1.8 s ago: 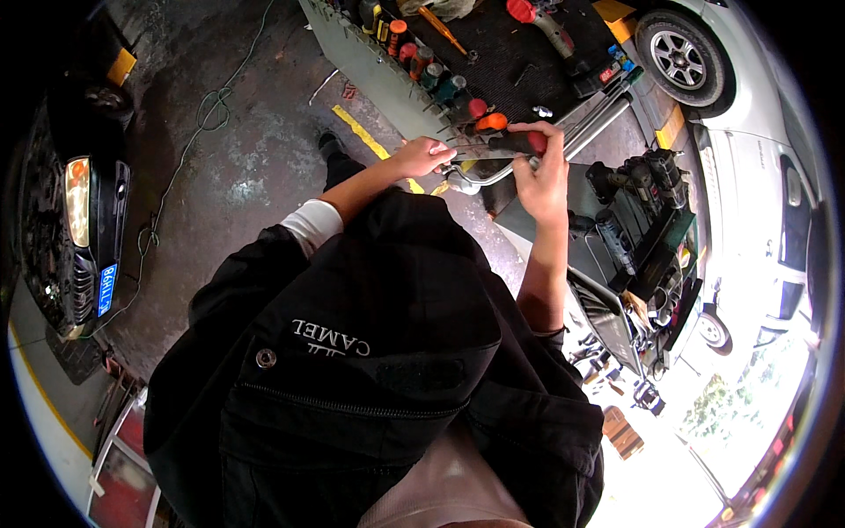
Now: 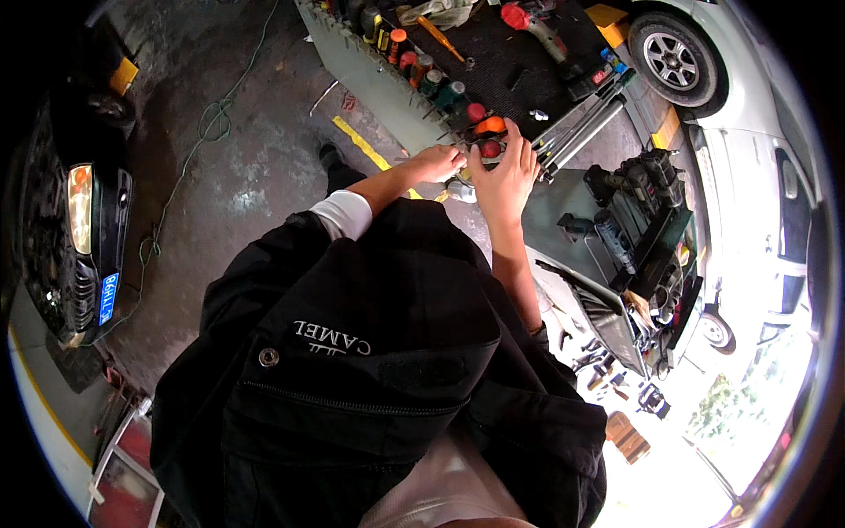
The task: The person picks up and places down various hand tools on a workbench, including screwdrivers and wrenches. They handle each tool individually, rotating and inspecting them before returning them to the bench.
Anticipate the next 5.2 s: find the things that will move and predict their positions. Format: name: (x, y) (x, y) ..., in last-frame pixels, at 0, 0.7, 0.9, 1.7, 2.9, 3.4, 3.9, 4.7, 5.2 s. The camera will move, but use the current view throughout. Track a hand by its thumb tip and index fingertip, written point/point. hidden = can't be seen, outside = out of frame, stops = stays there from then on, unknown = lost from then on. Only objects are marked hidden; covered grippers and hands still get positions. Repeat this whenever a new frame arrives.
left hand: (460, 167)/(455, 161) (456, 169)/(453, 162) (456, 169)/(452, 162) (435, 165)/(431, 160) (452, 208)/(444, 203) (444, 234)/(443, 234) (430, 290)/(430, 288) (470, 389)/(472, 387) (527, 374)/(529, 373)
right hand: (479, 150)/(509, 122) (479, 147)/(503, 123) (478, 146)/(501, 121) (478, 147)/(503, 123) (496, 222)/(504, 214) (466, 274)/(473, 270) (436, 332)/(443, 328) (456, 403)/(462, 400) (493, 403)/(498, 400)

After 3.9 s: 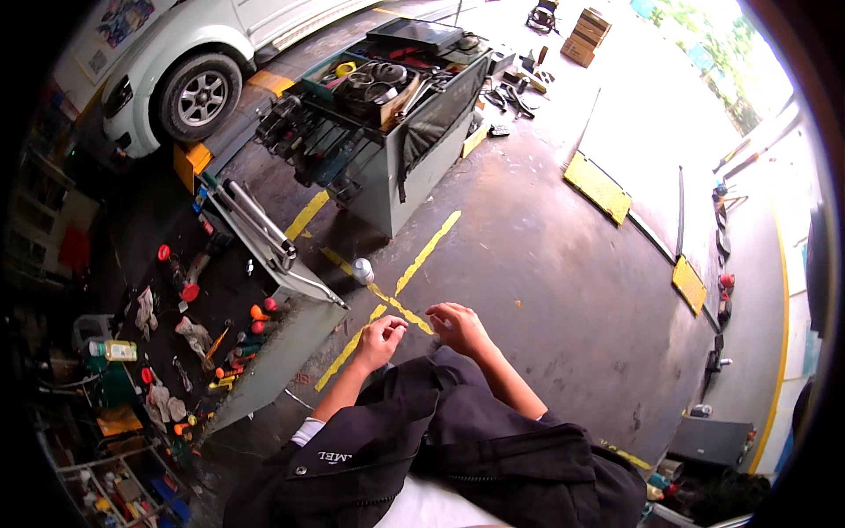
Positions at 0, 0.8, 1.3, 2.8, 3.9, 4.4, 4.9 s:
silver combination wrench: hidden hidden hidden (390, 126) (435, 104) (456, 104) (470, 114)
left hand: (402, 327)/(403, 325) (504, 266)/(504, 263) (485, 208)/(485, 205) (393, 132)/(380, 133) (451, 123)/(447, 121) (433, 118)/(429, 118) (429, 114)/(436, 113)
right hand: (434, 320)/(431, 313) (522, 277)/(519, 270) (524, 233)/(520, 228) (481, 131)/(476, 132) (433, 108)/(423, 113) (464, 107)/(452, 114) (484, 112)/(472, 124)

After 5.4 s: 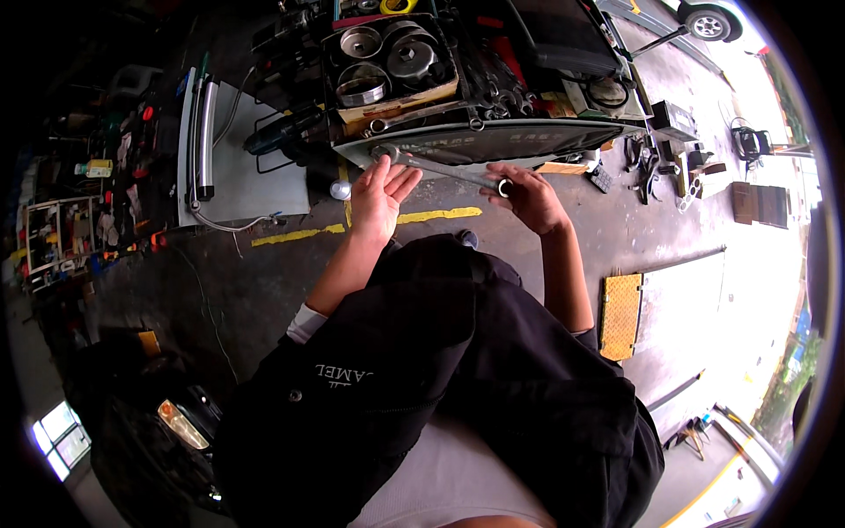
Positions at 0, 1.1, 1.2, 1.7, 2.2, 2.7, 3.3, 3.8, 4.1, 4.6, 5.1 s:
silver combination wrench: (444, 170) (439, 167) (439, 167) (430, 169) (452, 186) (445, 189) (428, 166) (438, 174) (460, 185) (479, 196) (475, 228)
left hand: (383, 158)/(395, 159) (373, 168)/(383, 169) (373, 168)/(383, 170) (398, 176)/(391, 149) (455, 196)/(459, 186) (450, 198)/(449, 197) (414, 149)/(426, 145) (409, 171)/(428, 160) (414, 175)/(450, 166) (419, 186)/(467, 178) unknown
right hand: (510, 171)/(489, 168) (513, 170)/(502, 158) (514, 170)/(502, 159) (494, 181)/(483, 170) (446, 206)/(435, 192) (485, 181)/(468, 173) (494, 156)/(471, 155) (498, 180)/(482, 176) (522, 181)/(502, 175) (539, 190)/(521, 187) (531, 215)/(513, 215)

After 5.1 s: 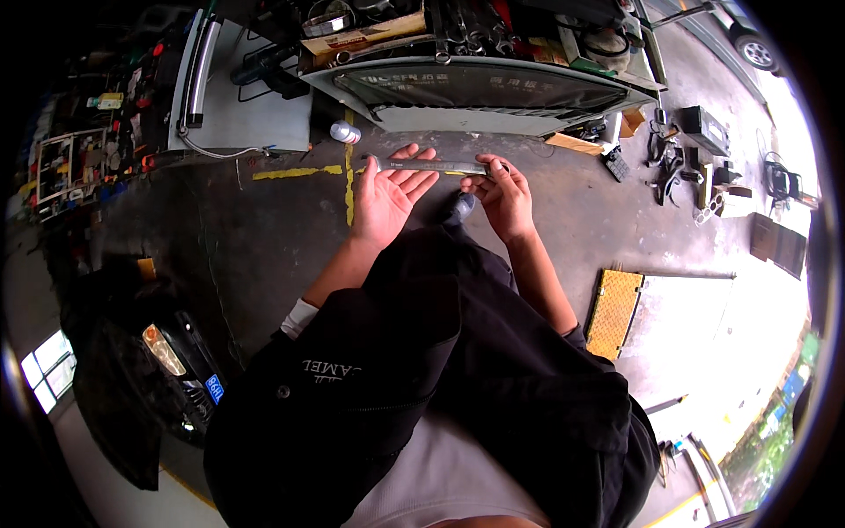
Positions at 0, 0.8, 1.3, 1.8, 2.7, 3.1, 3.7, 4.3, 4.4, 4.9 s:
silver combination wrench: (433, 166) (411, 280) (454, 260) (523, 201) (525, 106) (516, 107) (507, 117) hidden hidden hidden
right hand: (499, 162)/(479, 159) (471, 282)/(456, 274) (486, 274)/(476, 266) (537, 212)/(535, 195) (555, 109)/(555, 100) (543, 100)/(540, 91) (517, 118)/(514, 112) (516, 112)/(509, 86) (510, 117)/(499, 90) (498, 116)/(485, 93)

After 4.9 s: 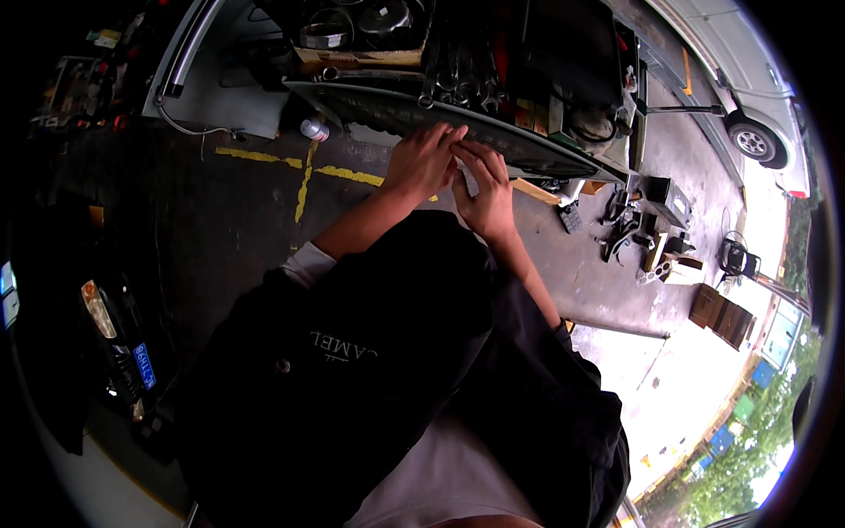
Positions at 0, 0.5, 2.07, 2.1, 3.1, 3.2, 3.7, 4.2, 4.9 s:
silver combination wrench: hidden hidden hidden hidden (429, 58) (427, 60) (432, 60) (430, 76) (424, 125)
left hand: (450, 161)/(463, 126) (396, 112)/(400, 90) (349, 81)/(354, 77) (349, 80)/(354, 77) (321, 76)/(323, 68) (320, 77)/(323, 69) (317, 83)/(315, 67) (321, 84)/(318, 71) (404, 144)/(405, 128)
right hand: (461, 173)/(455, 149) (454, 110)/(457, 96) (410, 96)/(409, 91) (410, 96)/(409, 90) (409, 99)/(408, 89) (408, 101)/(407, 92) (414, 101)/(413, 95) (416, 110)/(417, 109) (435, 151)/(441, 150)

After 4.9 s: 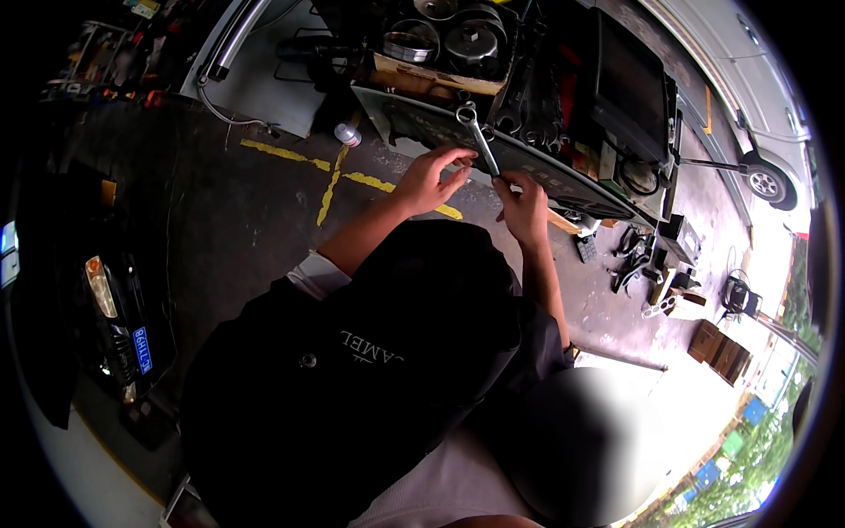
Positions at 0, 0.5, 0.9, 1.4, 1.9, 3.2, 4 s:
silver combination wrench: (486, 153) (485, 170) (490, 175) (497, 189) (499, 194) (514, 204) (525, 228)
left hand: (468, 171)/(471, 155) (486, 176)/(489, 170) (488, 181)/(487, 179) (491, 190)/(496, 183) (493, 192)/(497, 183) (454, 178)/(461, 177) unknown
right hand: (494, 181)/(498, 180) (482, 192)/(480, 193) (494, 205)/(491, 195) (537, 190)/(519, 187) (553, 196)/(527, 192) (577, 236)/(555, 224) (579, 255)/(559, 243)

